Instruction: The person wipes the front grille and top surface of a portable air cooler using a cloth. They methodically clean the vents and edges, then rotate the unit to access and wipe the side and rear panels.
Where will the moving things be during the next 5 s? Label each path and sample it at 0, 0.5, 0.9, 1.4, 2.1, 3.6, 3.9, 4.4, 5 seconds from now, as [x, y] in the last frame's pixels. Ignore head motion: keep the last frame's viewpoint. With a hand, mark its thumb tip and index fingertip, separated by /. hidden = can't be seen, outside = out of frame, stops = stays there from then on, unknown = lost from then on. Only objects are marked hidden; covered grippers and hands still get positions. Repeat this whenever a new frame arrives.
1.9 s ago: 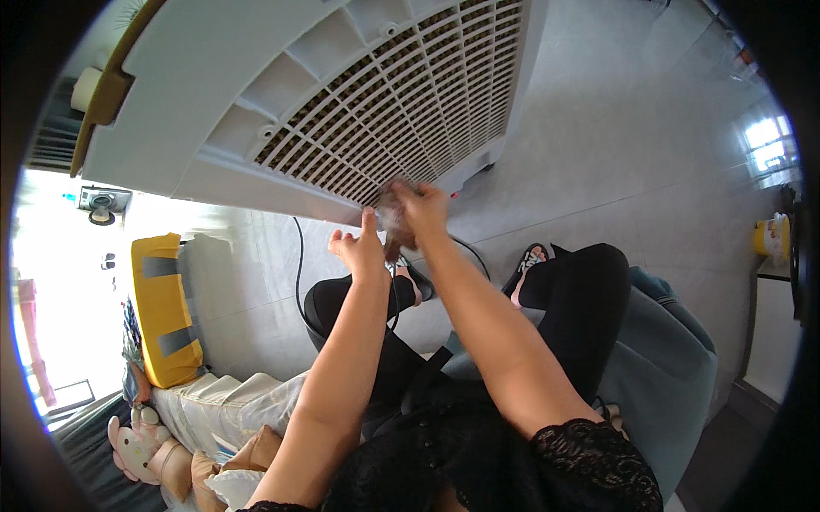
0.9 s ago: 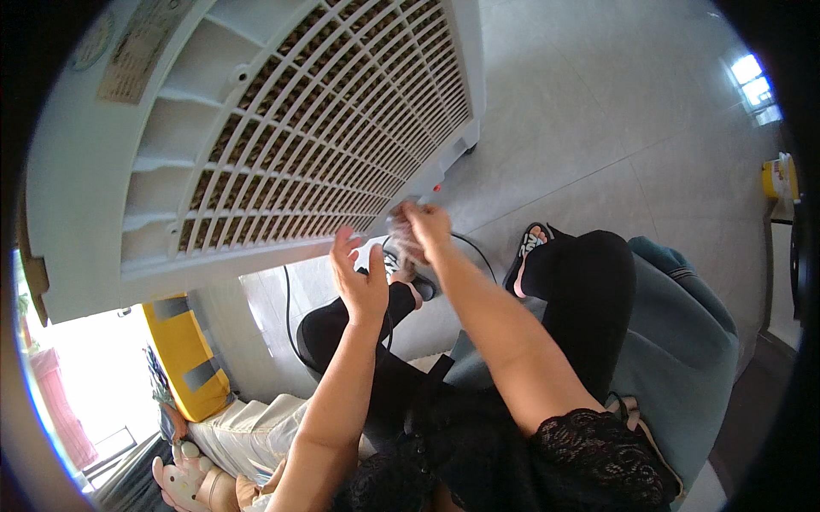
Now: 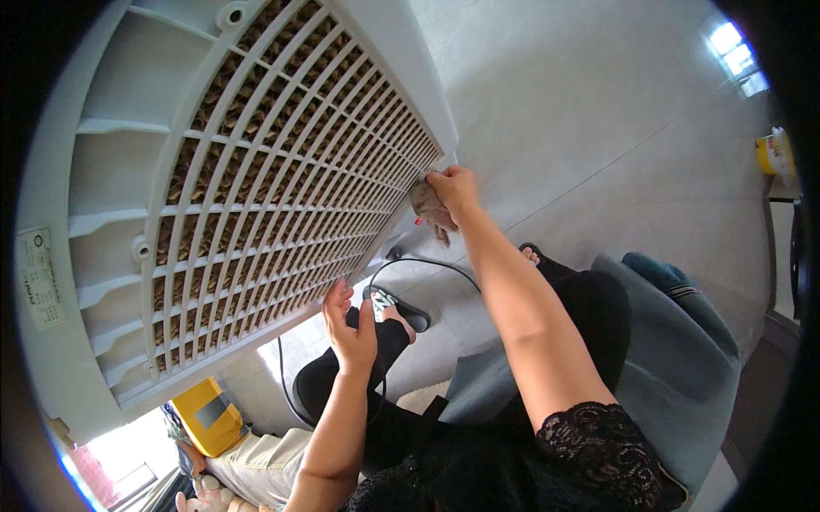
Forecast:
pink and gray cleaning cloth: [430, 209] [414, 226] [423, 213] [373, 280] [367, 289] [356, 294] [398, 247] [431, 199] [401, 241]
left hand: [368, 302]/[342, 282] [332, 316]/[320, 315] [129, 383]/[82, 414] [154, 279]/[56, 272] [309, 293]/[278, 295] [309, 294]/[279, 300] [310, 296]/[278, 301] stops
right hand: [430, 175]/[438, 183] [418, 194]/[425, 203] [429, 185]/[436, 190] [373, 246]/[383, 252] [358, 262]/[368, 262] [353, 268]/[364, 270] [396, 218]/[404, 218] [436, 167]/[446, 171] [405, 205]/[411, 210]

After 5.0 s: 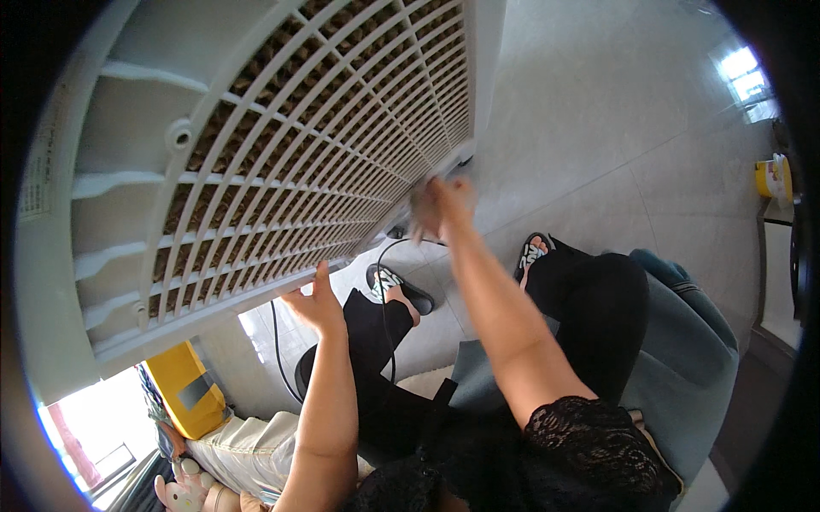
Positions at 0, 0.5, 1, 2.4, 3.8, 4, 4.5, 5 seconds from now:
pink and gray cleaning cloth: [424, 214] [466, 169] [424, 218] [362, 270] [369, 263] [361, 306] [397, 331] [414, 424]
left hand: [324, 265]/[283, 264] [323, 264]/[285, 265] [322, 261]/[286, 261] [321, 262]/[287, 265] [326, 260]/[286, 265] [328, 258]/[291, 264] [382, 319]/[376, 293] [395, 417]/[369, 368]
right hand: [433, 178]/[437, 184] [473, 139]/[480, 147] [420, 182]/[423, 183] [368, 245]/[373, 247] [369, 233]/[363, 231] [348, 276]/[344, 273] [410, 316]/[403, 318] [373, 431]/[371, 403]

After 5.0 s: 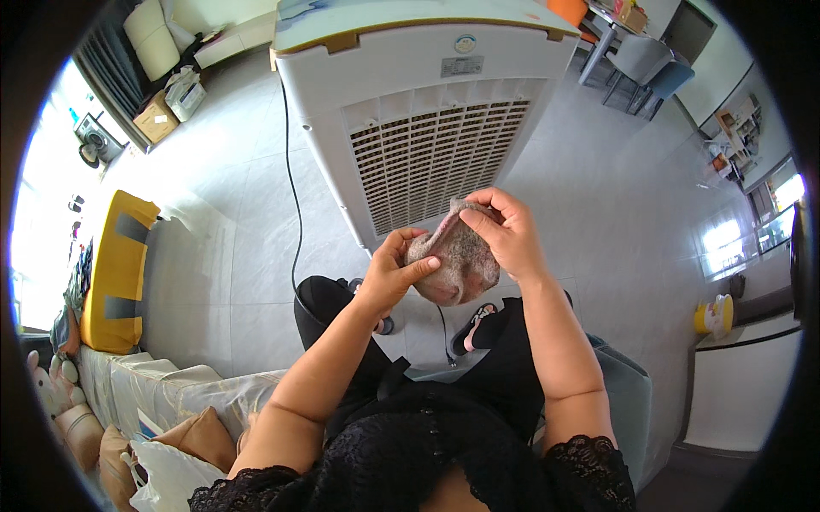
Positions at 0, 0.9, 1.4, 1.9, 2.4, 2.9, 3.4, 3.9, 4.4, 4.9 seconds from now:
pink and gray cleaning cloth: [454, 256] [426, 248] [441, 245] [451, 251] [422, 233] [430, 239] [428, 231] [402, 165] [386, 155] [398, 162]
left hand: [437, 260]/[425, 239] [415, 243]/[407, 210] [435, 256]/[419, 209] [436, 256]/[441, 245] [408, 220]/[430, 202] [413, 240]/[426, 205] [405, 224]/[410, 211] [345, 189]/[309, 182] [362, 184]/[323, 168] [375, 191]/[334, 177]
right hand: [463, 212]/[463, 206] [446, 235]/[447, 198] [478, 211]/[473, 211] [474, 198]/[462, 188] [455, 268]/[459, 243] [424, 305]/[414, 287] [450, 196]/[435, 205] [398, 161]/[407, 138] [387, 163]/[395, 136] [398, 168]/[400, 147]

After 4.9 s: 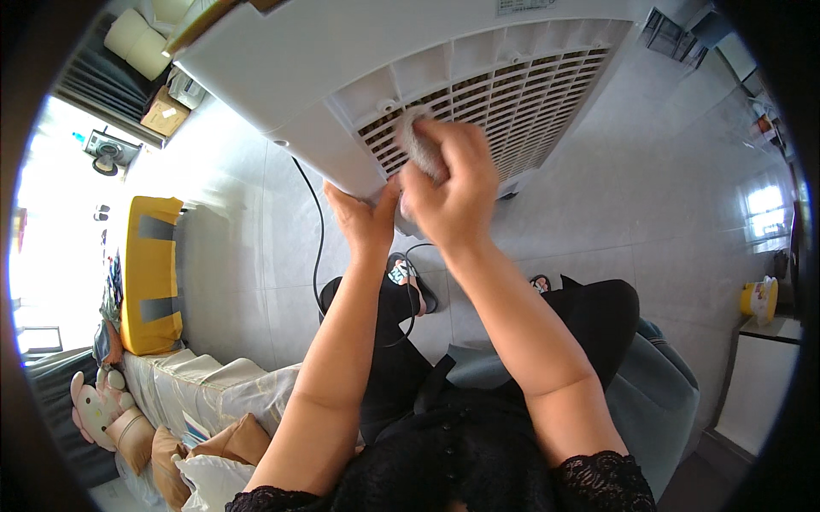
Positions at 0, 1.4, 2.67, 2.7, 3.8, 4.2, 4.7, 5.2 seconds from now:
pink and gray cleaning cloth: [418, 151] [417, 147] [390, 154] [387, 155] [391, 160] [382, 153] [399, 174] [417, 158]
left hand: [396, 178]/[340, 165] [397, 179]/[342, 162] [395, 180]/[344, 161] [395, 179]/[344, 161] [393, 181]/[347, 162] [400, 174]/[381, 163] [393, 173]/[370, 165] [395, 187]/[343, 165]
right hand: [418, 160]/[417, 128] [404, 170]/[412, 138] [399, 178]/[388, 151] [394, 183]/[380, 156] [410, 174]/[400, 139] [389, 182]/[381, 148] [402, 185]/[392, 155] [426, 170]/[419, 141]

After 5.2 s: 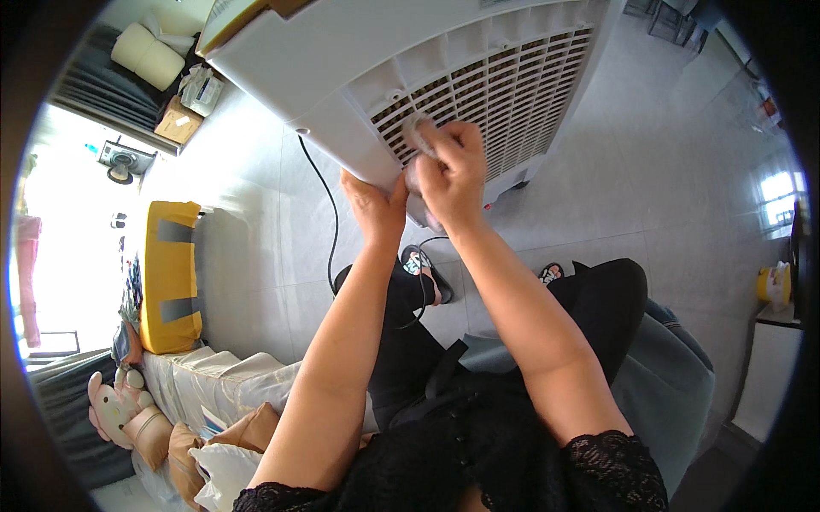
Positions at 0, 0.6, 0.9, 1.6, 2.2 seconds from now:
pink and gray cleaning cloth: [418, 143] [428, 185] [431, 148] [424, 149] [407, 174]
right hand: [427, 154]/[418, 128] [435, 163]/[432, 137] [437, 166]/[434, 141] [421, 173]/[419, 149] [414, 191]/[406, 169]

